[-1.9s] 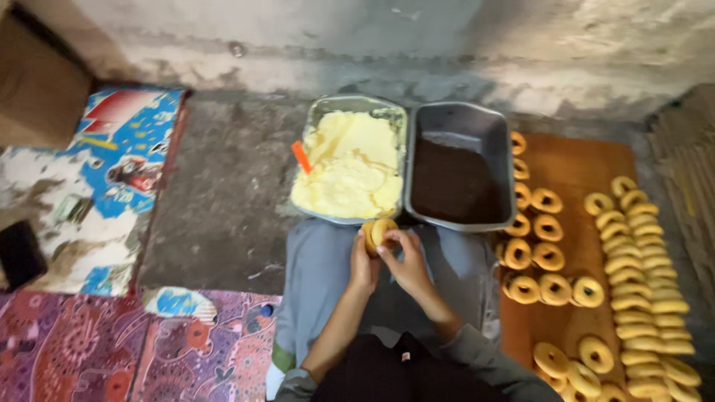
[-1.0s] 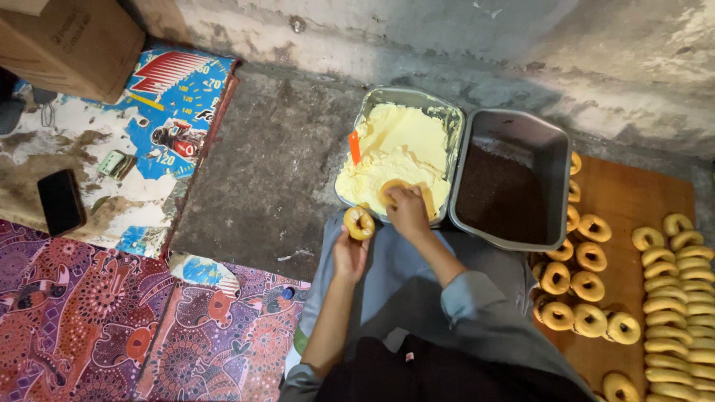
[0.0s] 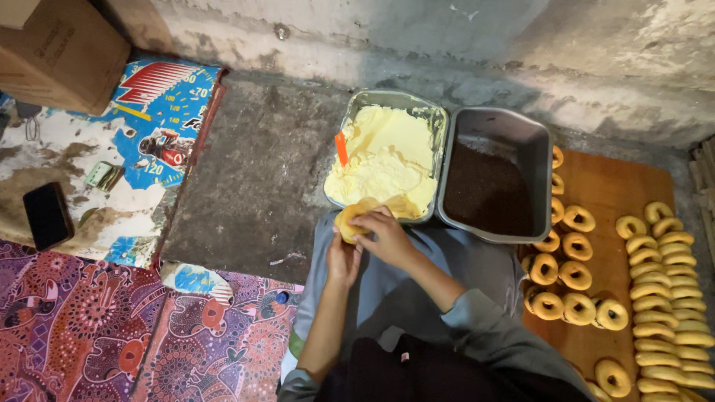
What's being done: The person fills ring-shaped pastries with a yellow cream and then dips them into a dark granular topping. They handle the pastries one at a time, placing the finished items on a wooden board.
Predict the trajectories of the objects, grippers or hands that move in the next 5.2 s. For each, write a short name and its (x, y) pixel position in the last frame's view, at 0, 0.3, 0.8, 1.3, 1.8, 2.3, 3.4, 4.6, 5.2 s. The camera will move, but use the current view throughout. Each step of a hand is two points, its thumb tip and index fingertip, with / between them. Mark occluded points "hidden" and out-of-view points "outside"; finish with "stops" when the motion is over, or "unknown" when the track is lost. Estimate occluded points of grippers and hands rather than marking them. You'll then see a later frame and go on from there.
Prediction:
ring-shaped pastry: (357, 218) (385, 194) (394, 215) (488, 219) (507, 220) (488, 204) (606, 292) stops
ring-shaped pastry: (345, 227) (350, 228) (376, 226) (466, 210) (474, 197) (491, 210) hidden hidden hidden
ring-shaped pastry: (612, 377) (612, 377) (612, 377) (612, 377) (612, 377) (612, 377) (612, 377) hidden (442, 262)
ring-shaped pastry: (576, 391) (576, 391) (576, 391) (576, 391) (576, 391) (576, 391) (576, 391) (571, 367) (406, 255)
left hand: (334, 227)/(350, 217) (333, 231)/(348, 221) (365, 228)/(377, 220) (466, 213)/(459, 219) (464, 193)/(474, 193) (484, 205)/(492, 205) (450, 216)/(452, 211) (437, 243)/(441, 240) (388, 237)/(411, 233)
right hand: (358, 237)/(355, 222) (381, 206)/(380, 194) (399, 231)/(400, 215) (504, 216)/(503, 208) (530, 218)/(530, 208) (522, 207)/(522, 197) (669, 324)/(688, 330) (592, 359)/(621, 362) (448, 256)/(442, 234)

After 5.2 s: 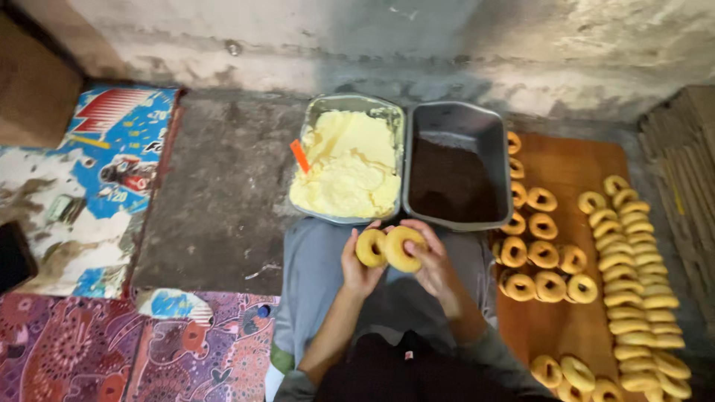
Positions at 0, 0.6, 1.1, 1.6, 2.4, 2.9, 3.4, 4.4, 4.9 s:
ring-shaped pastry: (404, 248) (325, 233) (306, 230) (313, 229) (341, 222) (461, 199) (465, 184) (569, 233) (570, 227)
ring-shaped pastry: (372, 247) (308, 242) (301, 240) (309, 239) (332, 233) (438, 193) (441, 184) hidden hidden
left hand: (354, 232)/(376, 226) (287, 235)/(306, 230) (288, 235)/(307, 224) (294, 231)/(314, 221) (318, 230)/(336, 221) (438, 199)/(431, 197) (429, 185)/(439, 183) (455, 196)/(444, 178) (447, 202)/(438, 185)
right hand: (409, 242)/(402, 222) (328, 244)/(326, 228) (315, 241)/(306, 231) (321, 242)/(312, 232) (350, 237)/(340, 226) (470, 194)/(468, 190) (475, 190)/(476, 180) (584, 217)/(582, 218) (639, 297)/(658, 307)

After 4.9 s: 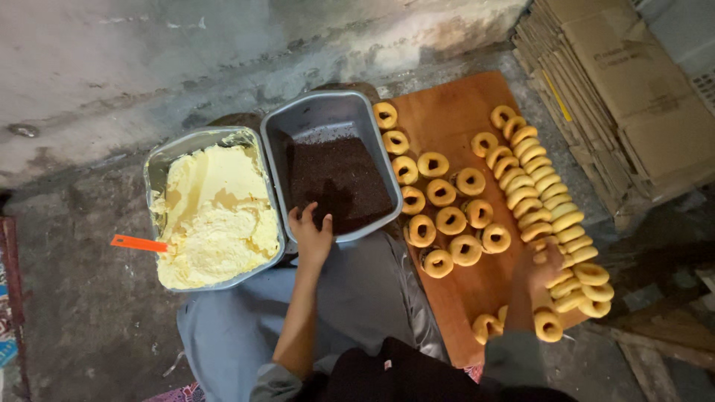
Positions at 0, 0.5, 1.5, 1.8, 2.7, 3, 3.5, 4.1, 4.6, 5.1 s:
ring-shaped pastry: hidden (521, 324) (367, 300) (302, 301) (207, 253) (178, 302) (188, 300) (202, 301) (318, 212) (360, 197)
ring-shaped pastry: hidden (521, 347) (363, 270) (297, 295) (201, 308) (207, 305) (212, 300) (222, 299) (286, 247) (328, 200)
left hand: (329, 217)/(314, 203) (320, 234)/(308, 222) (337, 278)/(363, 274) (267, 288)/(298, 282) (183, 314)/(190, 306) (174, 319)/(190, 297) (184, 315)/(199, 295) (191, 313)/(208, 291) (261, 256)/(272, 245) (323, 203)/(322, 203)
right hand: (536, 236)/(555, 238) (548, 318)/(580, 345) (367, 309)/(374, 287) (300, 298)/(303, 281) (211, 271)/(196, 269) (188, 319)/(173, 314) (200, 316)/(181, 316) (211, 321)/(195, 319) (314, 219)/(311, 212) (375, 195)/(368, 187)

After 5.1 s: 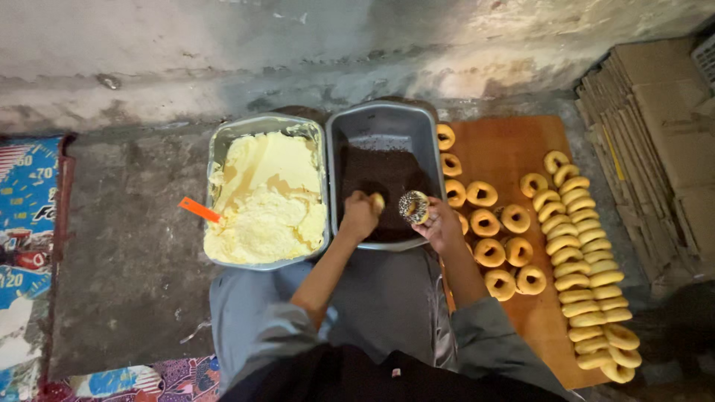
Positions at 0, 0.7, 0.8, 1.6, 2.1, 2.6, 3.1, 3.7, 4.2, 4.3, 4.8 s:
ring-shaped pastry: (414, 207) (440, 193) (477, 179) (479, 163) stops
ring-shaped pastry: (377, 203) (432, 198) hidden hidden hidden hidden hidden hidden hidden hidden hidden
ring-shaped pastry: hidden hidden hidden hidden hidden hidden (386, 299) (241, 290) (224, 281) (242, 250) (256, 239)
ring-shaped pastry: (512, 372) (512, 372) (512, 372) (512, 372) (512, 372) (498, 365) (362, 303) (241, 301) (229, 290) (237, 288) (239, 286)
left hand: (376, 206)/(374, 205) (399, 205)/(393, 200) (395, 203)/(379, 185) (362, 215)/(357, 204) (348, 242)/(344, 235) (341, 256)/(339, 246) (361, 297)/(367, 287) (220, 295)/(247, 287) (212, 289)/(234, 269) (213, 289)/(235, 272) (218, 288)/(235, 274)
right hand: (433, 208)/(427, 199) (454, 191)/(446, 187) (486, 178)/(483, 175) (529, 188)/(545, 184) (533, 351)/(556, 363) (497, 354)/(517, 355) (400, 290)/(391, 276) (253, 299)/(241, 286) (237, 295)/(224, 287) (244, 264)/(235, 258) (255, 250)/(243, 246)

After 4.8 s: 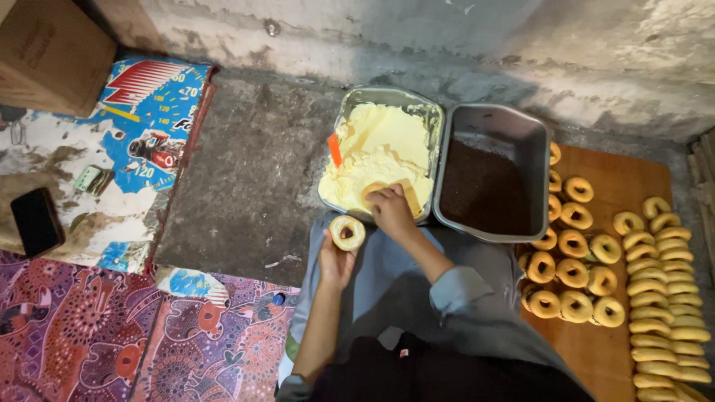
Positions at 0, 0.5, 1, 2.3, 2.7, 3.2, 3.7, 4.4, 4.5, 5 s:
ring-shaped pastry: (377, 195) (444, 199) (517, 209) (575, 351) (547, 336) stops
ring-shaped pastry: (346, 232) (398, 230) (489, 185) hidden hidden hidden hidden hidden hidden hidden
ring-shaped pastry: hidden hidden hidden hidden hidden outside (511, 261) (359, 210) (353, 219) (360, 211)
ring-shaped pastry: hidden hidden hidden hidden hidden outside (460, 265) (345, 230) stops
left hand: (325, 230)/(341, 222) (381, 225)/(397, 221) (484, 193)/(483, 185) (478, 215)/(474, 206) (457, 222)/(456, 213) (449, 227)/(450, 219) (450, 248)/(464, 251) (323, 227)/(342, 218) (329, 224)/(344, 216) (330, 225)/(348, 215)
right hand: (374, 205)/(366, 197) (447, 207)/(444, 198) (532, 211)/(526, 201) (580, 347)/(582, 346) (661, 382)/outside outside (509, 268)/(520, 253) (363, 227)/(358, 215) (360, 235)/(356, 227) (361, 230)/(358, 221)

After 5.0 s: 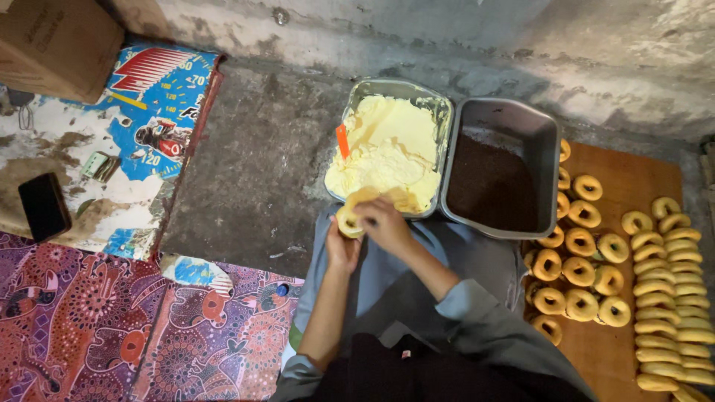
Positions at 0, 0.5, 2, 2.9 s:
ring-shaped pastry: (362, 203) (382, 207) (503, 196) (583, 342)
ring-shaped pastry: (350, 222) (359, 219) (491, 206) hidden
left hand: (332, 216)/(350, 207) (342, 216)/(358, 208) (479, 199)/(491, 198) (383, 239)/(373, 217)
right hand: (363, 222)/(360, 212) (381, 226)/(377, 213) (521, 205)/(534, 194) (596, 341)/(594, 338)

